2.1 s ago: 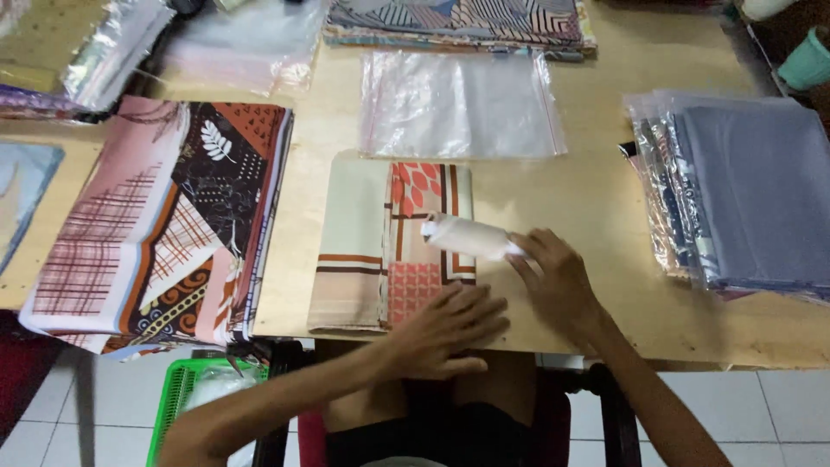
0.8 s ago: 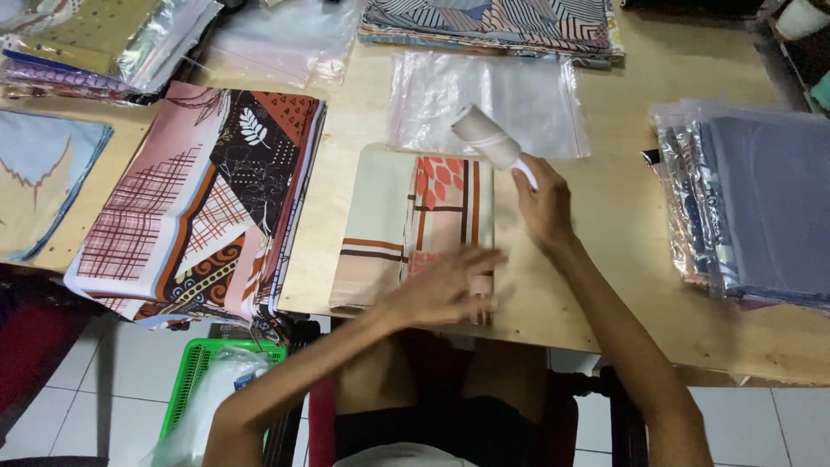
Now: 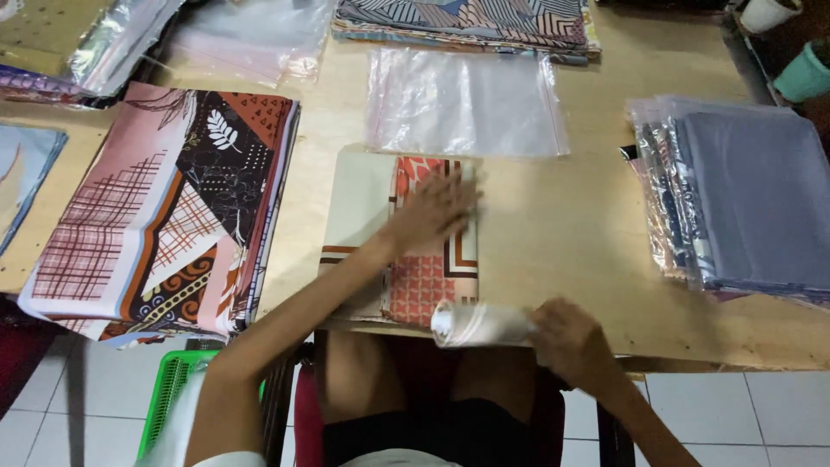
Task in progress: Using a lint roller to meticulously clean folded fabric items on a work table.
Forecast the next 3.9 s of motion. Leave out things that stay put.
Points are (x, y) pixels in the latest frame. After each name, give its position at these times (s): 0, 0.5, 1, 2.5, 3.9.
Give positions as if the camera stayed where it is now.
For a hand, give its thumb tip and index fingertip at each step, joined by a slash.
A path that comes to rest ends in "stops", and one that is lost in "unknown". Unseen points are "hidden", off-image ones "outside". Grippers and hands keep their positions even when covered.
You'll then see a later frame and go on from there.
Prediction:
white-handled lint roller: (490, 326) (460, 188) (434, 214) (379, 155) (466, 223)
left hand: (471, 224)/(488, 190) (492, 352)/(515, 307) (452, 319)/(467, 278) (381, 212)/(396, 195) (485, 340)/(499, 290)
right hand: (535, 328)/(524, 314) (498, 198)/(490, 185) (470, 229)/(460, 211) (418, 184)/(412, 166) (498, 236)/(506, 232)

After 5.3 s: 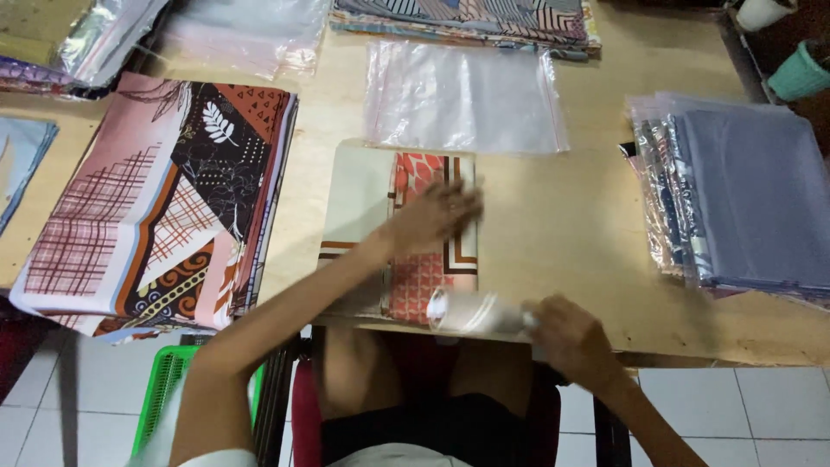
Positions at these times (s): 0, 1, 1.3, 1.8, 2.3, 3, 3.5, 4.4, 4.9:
white-handled lint roller: (482, 314) (464, 151) (429, 166) (355, 234) (346, 156) (352, 156) (449, 155) (447, 194) (460, 181)
left hand: (466, 229)/(485, 207) (478, 342)/(500, 288) (469, 346)/(492, 290) (414, 347)/(444, 290) (419, 349)/(444, 293) (384, 300)/(399, 265) (452, 317)/(436, 285) (467, 295)/(477, 265) (470, 324)/(490, 296)
right hand: (532, 321)/(522, 312) (493, 173)/(492, 164) (459, 186)/(462, 173) (403, 244)/(384, 228) (366, 160)/(396, 190) (383, 169)/(382, 162) (472, 184)/(475, 172) (492, 219)/(478, 208) (489, 191)/(486, 191)

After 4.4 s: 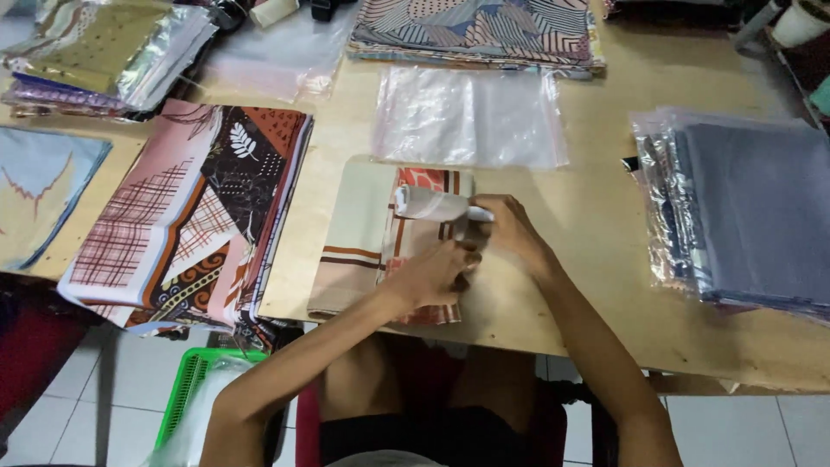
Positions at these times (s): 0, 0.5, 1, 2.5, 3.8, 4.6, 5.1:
white-handled lint roller: (440, 205) (453, 192) (523, 246) (418, 208) (560, 204) (514, 338) (529, 236)
folded cream fabric with brown stripes and coral pattern: (393, 243) (390, 247) (435, 283) (453, 249) stops
left hand: (457, 302)/(469, 274) (444, 323)/(465, 298) (338, 307)/(336, 297) (438, 318)/(461, 272) (481, 219)/(502, 193) (524, 224)/(549, 207) (530, 355)/(566, 313)
right hand: (482, 229)/(469, 218) (481, 202)/(477, 202) (564, 246)/(555, 239) (452, 216)/(446, 204) (593, 238)/(602, 216) (553, 349)/(550, 332) (563, 246)/(561, 239)

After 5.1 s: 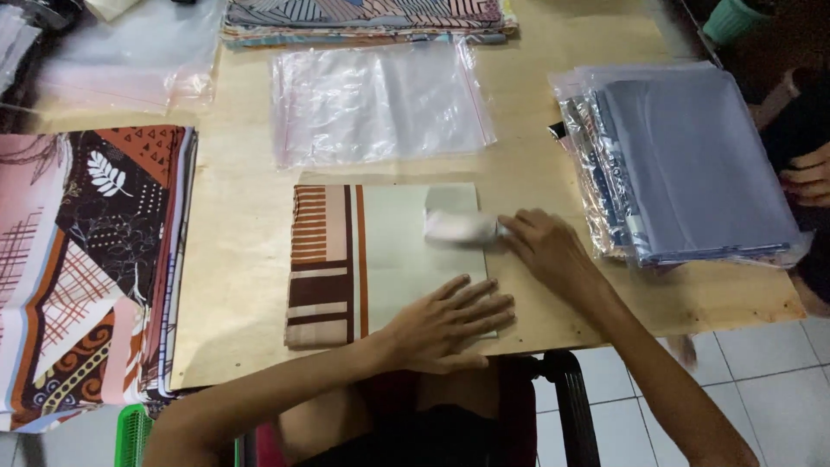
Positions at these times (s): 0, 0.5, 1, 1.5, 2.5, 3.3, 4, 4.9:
white-handled lint roller: (468, 230) (472, 164) (405, 264) (385, 308) (458, 220) (458, 222) (463, 248) (462, 303)
left hand: (488, 369)/(517, 314) (490, 369)/(515, 319) (364, 265)/(369, 228) (362, 293)/(359, 250) (487, 361)/(517, 315) (489, 361)/(518, 314) (464, 234)/(487, 206) (468, 231)/(485, 206)
right hand: (504, 236)/(501, 227) (496, 188)/(501, 177) (445, 296)/(440, 270) (398, 369)/(386, 373) (496, 235)/(494, 219) (495, 227)/(496, 213) (504, 259)/(503, 250) (505, 316)/(495, 297)

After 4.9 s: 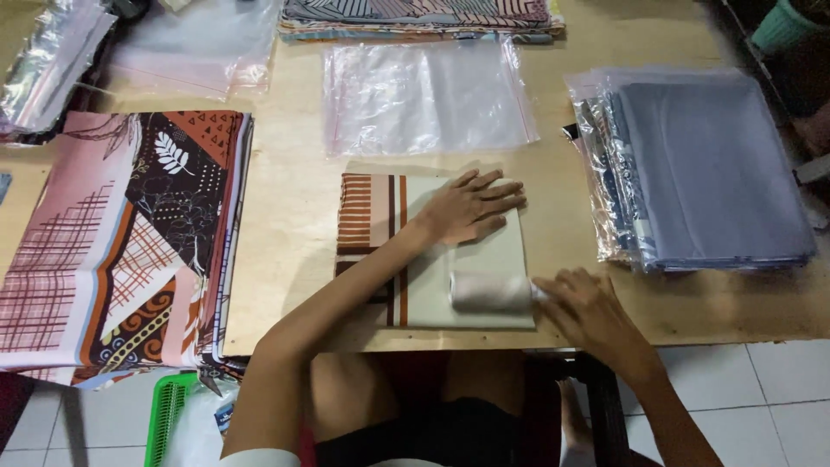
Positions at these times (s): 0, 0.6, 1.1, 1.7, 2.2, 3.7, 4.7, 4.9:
white-handled lint roller: (499, 292) (502, 282) (515, 274) (536, 237) (491, 195) (361, 183) (378, 274) (365, 332)
left hand: (509, 222)/(526, 199) (506, 222)/(527, 196) (506, 222)/(528, 196) (513, 266)/(530, 218) (513, 353)/(544, 309) (418, 322)/(441, 287) (374, 175)/(389, 183) (379, 181)/(389, 187)
right hand: (543, 307)/(533, 289) (543, 301)/(536, 278) (562, 289)/(554, 266) (578, 269)/(573, 241) (525, 212)/(521, 194) (399, 195)/(394, 182) (424, 295)/(414, 273) (415, 348)/(405, 323)

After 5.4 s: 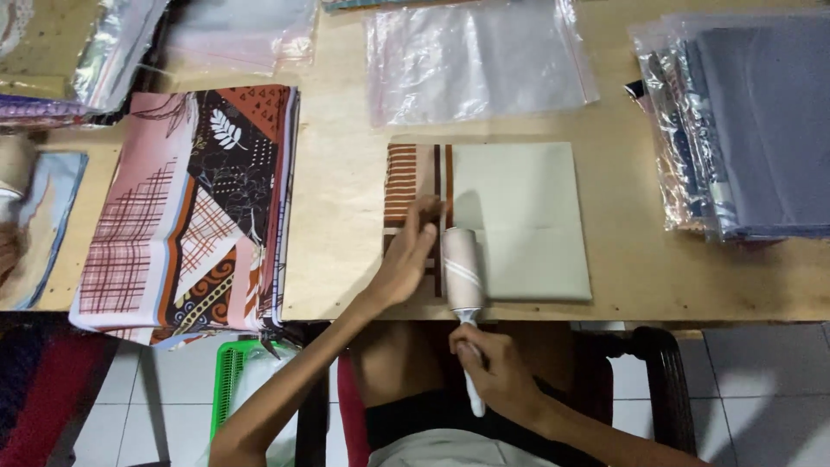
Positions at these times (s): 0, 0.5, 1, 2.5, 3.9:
white-handled lint roller: (463, 276) (565, 272) (623, 261) (557, 145) (563, 196)
left hand: (431, 225)/(432, 199) (471, 263)/(477, 217) (474, 261)/(476, 214) (579, 306)/(613, 254) (561, 197)/(588, 162)
right hand: (463, 344)/(457, 356) (549, 346)/(533, 345) (619, 333)/(603, 324) (593, 157)/(593, 154) (609, 210)/(609, 195)

